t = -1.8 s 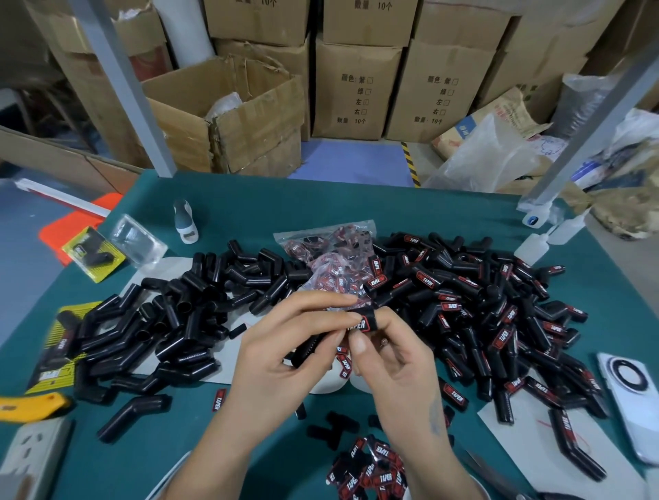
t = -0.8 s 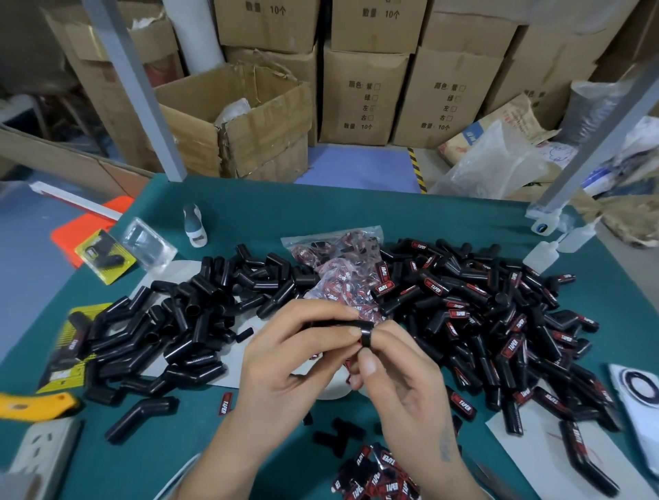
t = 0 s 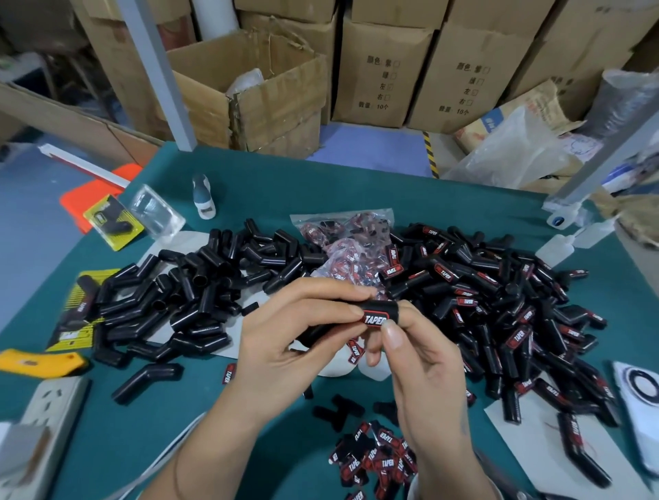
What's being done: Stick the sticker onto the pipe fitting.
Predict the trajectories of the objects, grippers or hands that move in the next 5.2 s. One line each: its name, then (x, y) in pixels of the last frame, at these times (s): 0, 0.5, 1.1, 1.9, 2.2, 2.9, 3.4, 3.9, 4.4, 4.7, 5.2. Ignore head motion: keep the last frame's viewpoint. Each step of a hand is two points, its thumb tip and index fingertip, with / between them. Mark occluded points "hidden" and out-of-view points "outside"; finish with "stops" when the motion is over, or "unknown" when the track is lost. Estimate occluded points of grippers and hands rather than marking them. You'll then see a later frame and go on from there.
black angled pipe fitting with red sticker: (352, 314) (343, 305) (362, 310) (356, 303) (355, 303) (361, 303) (350, 304) (351, 304) (349, 303) (356, 308) (351, 311)
left hand: (358, 317)/(359, 302) (354, 303)/(348, 285) (368, 314)/(363, 285) (365, 310)/(359, 277) (360, 307)/(363, 295) (361, 309)/(359, 296) (356, 305)/(360, 290) (352, 307)/(361, 291) (355, 308)/(365, 296) (359, 312)/(360, 299) (360, 311)/(354, 301)
right hand: (387, 315)/(367, 334) (373, 308)/(356, 314) (377, 317)/(364, 303) (380, 300)/(362, 299) (374, 304)/(358, 295) (380, 304)/(362, 305) (373, 308)/(356, 310) (380, 307)/(357, 308) (370, 313)/(350, 308) (370, 311)/(354, 307) (387, 310)/(385, 354)

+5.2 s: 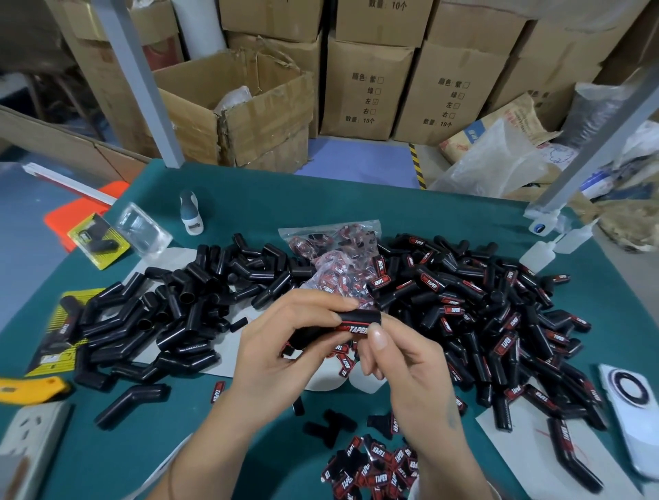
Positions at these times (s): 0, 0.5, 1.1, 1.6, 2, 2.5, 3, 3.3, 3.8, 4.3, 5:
black angled pipe fitting with red sticker: (336, 325) (333, 329) (335, 323) (334, 323) (331, 331) (337, 321) (347, 325) (349, 326) (342, 322) (333, 324) (329, 331)
left hand: (345, 324)/(338, 315) (335, 322)/(332, 309) (338, 314)/(350, 314) (354, 330)/(359, 317) (342, 326)/(357, 313) (338, 326)/(340, 305) (349, 334)/(346, 292) (348, 335)/(344, 292) (339, 316)/(343, 294) (335, 317)/(349, 292) (355, 333)/(356, 325)
right hand: (371, 323)/(370, 367) (369, 322)/(375, 372) (373, 317)/(372, 368) (370, 327)/(357, 372) (381, 322)/(364, 368) (383, 319)/(377, 366) (359, 330)/(348, 327) (370, 326)/(352, 325) (360, 323)/(341, 315) (361, 324)/(346, 349) (370, 326)/(347, 363)

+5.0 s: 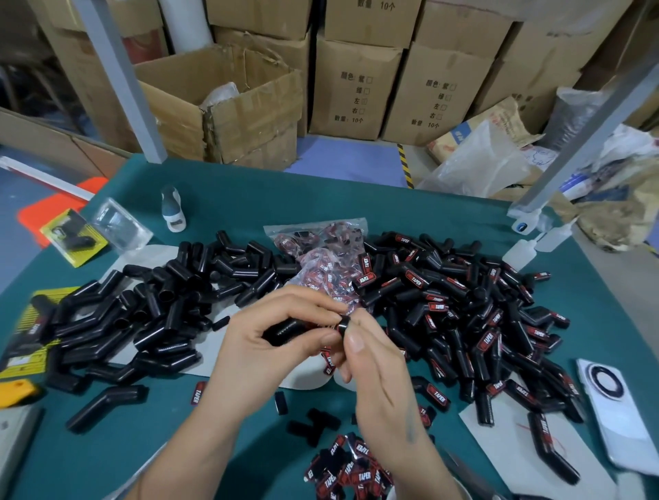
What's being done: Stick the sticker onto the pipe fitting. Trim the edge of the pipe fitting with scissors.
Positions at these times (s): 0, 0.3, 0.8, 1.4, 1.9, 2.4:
black angled pipe fitting with red sticker: (307, 326) (307, 325) (458, 307) (444, 343) stops
plain black angled pipe fitting: (256, 288) (256, 288) (246, 289) (238, 291) (317, 329) (317, 356)
left hand: (336, 329)/(337, 320) (334, 331)/(340, 320) (265, 290)/(282, 282) (251, 291)/(247, 272) (305, 334)/(321, 287) (315, 348)/(335, 298)
right hand: (352, 322)/(328, 359) (347, 322)/(323, 359) (487, 310)/(469, 309) (483, 325)/(497, 315) (336, 341)/(353, 295) (361, 316)/(345, 325)

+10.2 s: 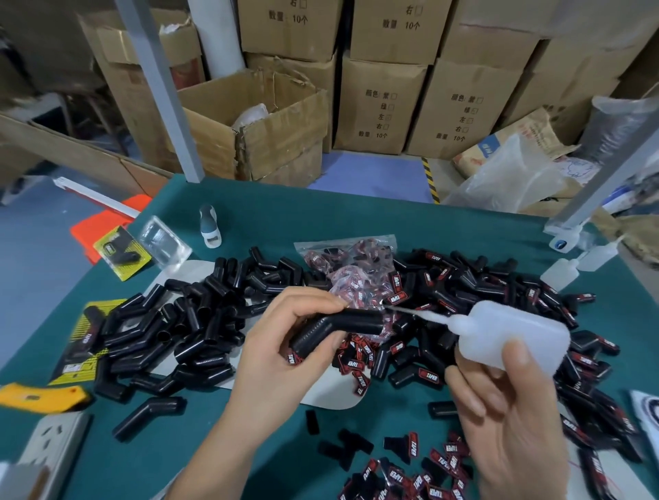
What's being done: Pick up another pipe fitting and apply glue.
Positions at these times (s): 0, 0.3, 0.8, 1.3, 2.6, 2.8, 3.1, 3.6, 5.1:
plain black angled pipe fitting: (334, 324) (335, 320) (342, 333) hidden hidden hidden hidden hidden (363, 351)
white needle-tip glue bottle: (510, 336) (506, 348) (519, 362) hidden hidden hidden hidden hidden hidden
left hand: (337, 330)/(340, 306) (334, 326)/(333, 287) (337, 335)/(343, 311) unknown
right hand: (508, 339)/(478, 323) (499, 337)/(477, 329) (517, 355)/(504, 331) unknown

